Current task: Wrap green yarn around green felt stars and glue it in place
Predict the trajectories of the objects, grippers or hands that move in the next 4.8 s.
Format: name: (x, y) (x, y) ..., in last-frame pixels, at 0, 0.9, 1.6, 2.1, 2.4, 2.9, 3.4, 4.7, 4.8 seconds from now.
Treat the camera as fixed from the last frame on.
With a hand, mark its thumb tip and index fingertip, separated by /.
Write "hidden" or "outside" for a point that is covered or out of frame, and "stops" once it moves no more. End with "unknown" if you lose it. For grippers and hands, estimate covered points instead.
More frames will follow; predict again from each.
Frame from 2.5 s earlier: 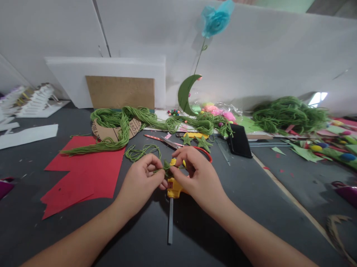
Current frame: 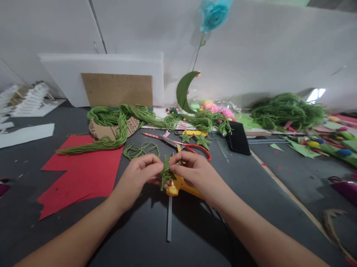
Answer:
green yarn-wrapped star: (166, 173) (169, 166) (169, 165) (166, 162) (166, 162) (166, 165) (165, 171) (170, 164) (169, 166)
left hand: (164, 166)/(163, 171) (160, 155)/(161, 167) (164, 166)/(167, 165) (167, 165)/(164, 167) (166, 163)/(164, 164) (168, 168)/(164, 164) (165, 167)/(164, 169) (155, 151)/(150, 168) (156, 151)/(152, 168)
right hand: (171, 168)/(171, 168) (173, 158)/(175, 164) (174, 161)/(175, 165) (174, 160)/(175, 162) (175, 163)/(173, 166) (175, 165)/(171, 165) (173, 169)/(171, 170) (177, 160)/(179, 160) (175, 162)/(177, 162)

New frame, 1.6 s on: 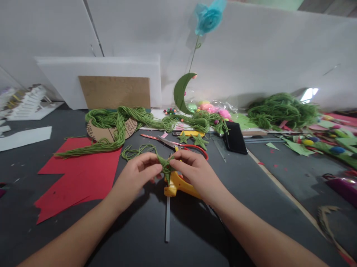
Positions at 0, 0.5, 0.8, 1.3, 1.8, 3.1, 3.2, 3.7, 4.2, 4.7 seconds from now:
green yarn-wrapped star: (166, 165) (163, 163) (163, 163) (163, 166) (162, 172) (167, 165) (166, 166) (164, 180) (162, 175) (157, 164)
left hand: (161, 167)/(163, 165) (164, 165)/(161, 168) (163, 164)/(161, 165) (165, 169)/(161, 165) (161, 168)/(161, 170) (152, 152)/(147, 170) (153, 153)/(149, 169) (162, 177)/(163, 175) (159, 171)/(158, 169) (156, 162)/(152, 161)
right hand: (170, 162)/(172, 166) (171, 161)/(171, 163) (172, 163)/(170, 166) (171, 165)/(168, 166) (170, 169)/(168, 170) (173, 160)/(175, 161) (172, 162)/(174, 162) (169, 174)/(167, 174) (179, 154)/(175, 162) (172, 163)/(170, 167)

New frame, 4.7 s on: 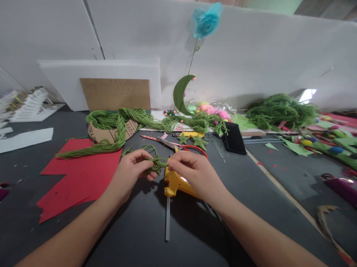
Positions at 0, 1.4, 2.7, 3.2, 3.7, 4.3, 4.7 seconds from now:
green yarn-wrapped star: (157, 164) (159, 169) (163, 171) (165, 174) (164, 165) (168, 167) (167, 171)
left hand: (156, 162)/(153, 161) (158, 169)/(152, 167) (162, 171)/(159, 171) (163, 168)/(162, 173) (161, 164)/(157, 167) (150, 156)/(147, 172) (164, 169)/(163, 167)
right hand: (172, 163)/(170, 167) (168, 168)/(162, 162) (168, 167)/(170, 168) (166, 172)/(168, 167) (170, 163)/(169, 155) (172, 160)/(170, 159) (170, 163)/(166, 161)

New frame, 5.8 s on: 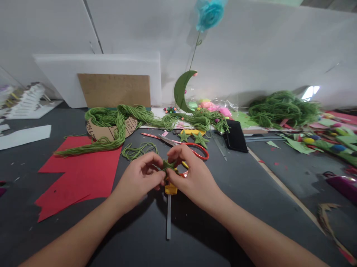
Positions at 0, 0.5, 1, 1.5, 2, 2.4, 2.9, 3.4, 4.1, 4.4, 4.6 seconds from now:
green yarn-wrapped star: (167, 167) (165, 166) (164, 167) (161, 165) (159, 163) (161, 164) (162, 164) (165, 170) (165, 165) (166, 170) (166, 174)
left hand: (165, 174)/(162, 169) (164, 169)/(160, 167) (164, 169)/(162, 168) (161, 167)/(157, 167) (160, 165)/(156, 165) (162, 167)/(158, 166) (163, 169)/(160, 166) (162, 169)/(163, 169) (162, 166)/(159, 168) (166, 170)/(164, 167) (166, 173)/(162, 171)
right hand: (172, 170)/(169, 159) (171, 164)/(169, 161) (170, 160)/(167, 161) (172, 163)/(166, 164) (168, 167)/(165, 165) (169, 166)/(169, 170) (170, 167)/(171, 171) (173, 168)/(169, 158) (172, 157)/(171, 154) (169, 162)/(169, 163) (167, 163)/(166, 165)

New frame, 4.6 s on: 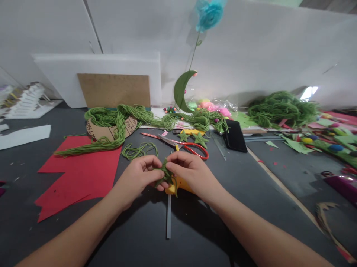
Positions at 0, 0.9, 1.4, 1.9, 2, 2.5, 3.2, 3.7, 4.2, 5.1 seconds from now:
green yarn-wrapped star: (166, 174) (161, 163) (162, 161) (161, 161) (161, 162) (163, 164) (163, 161) (165, 168) (161, 161) (164, 161)
left hand: (166, 172)/(162, 171) (163, 164)/(157, 164) (167, 168)/(160, 164) (164, 167)/(160, 157) (165, 166)/(160, 157) (166, 170)/(160, 158) (164, 164)/(157, 159) (165, 170)/(162, 164) (163, 166)/(159, 163) (168, 169)/(160, 164)
right hand: (167, 163)/(166, 165) (169, 164)/(171, 173) (171, 163)/(173, 170) (169, 165)/(168, 171) (170, 165)/(168, 169) (170, 165)/(171, 171) (171, 159)/(171, 165) (173, 163)/(169, 163) (169, 165)/(170, 168) (172, 165)/(177, 166)

